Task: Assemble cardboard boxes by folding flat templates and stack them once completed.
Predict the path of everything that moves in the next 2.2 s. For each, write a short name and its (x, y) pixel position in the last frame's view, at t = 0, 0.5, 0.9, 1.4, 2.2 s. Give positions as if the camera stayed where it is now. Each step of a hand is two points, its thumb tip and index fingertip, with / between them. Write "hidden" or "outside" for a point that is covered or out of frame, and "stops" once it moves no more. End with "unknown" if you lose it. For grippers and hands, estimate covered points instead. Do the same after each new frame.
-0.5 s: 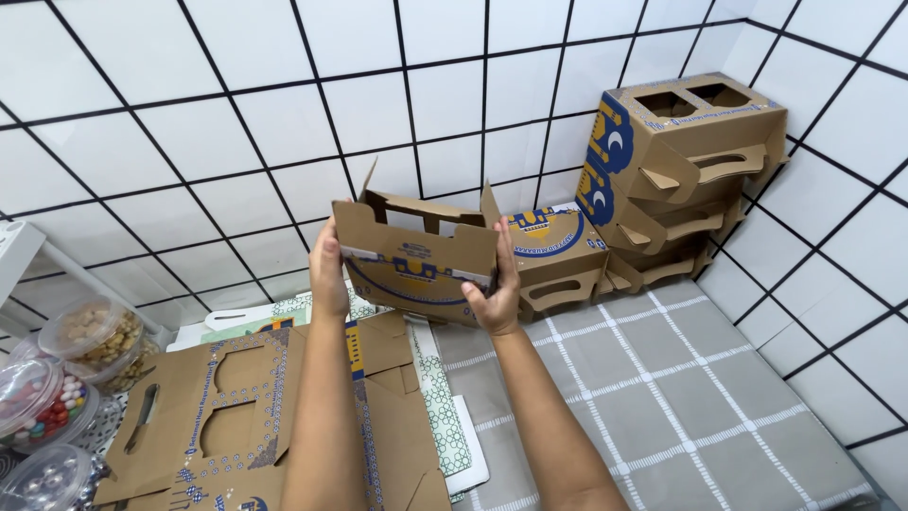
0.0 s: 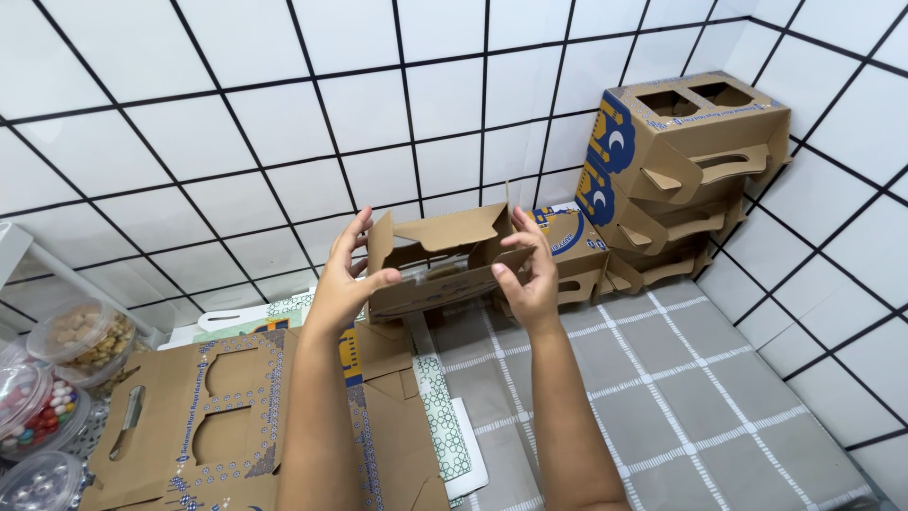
brown cardboard box with blue print: (443, 263) (434, 276) (458, 281) (470, 279) (472, 288)
left hand: (407, 277)/(367, 212) (362, 273)/(367, 243) (385, 284)/(393, 253) (386, 281)/(392, 262) (406, 294)/(409, 266)
right hand: (496, 266)/(501, 242) (512, 296)/(504, 287) (505, 303)/(521, 241) (509, 270)/(553, 216) (529, 255)/(558, 261)

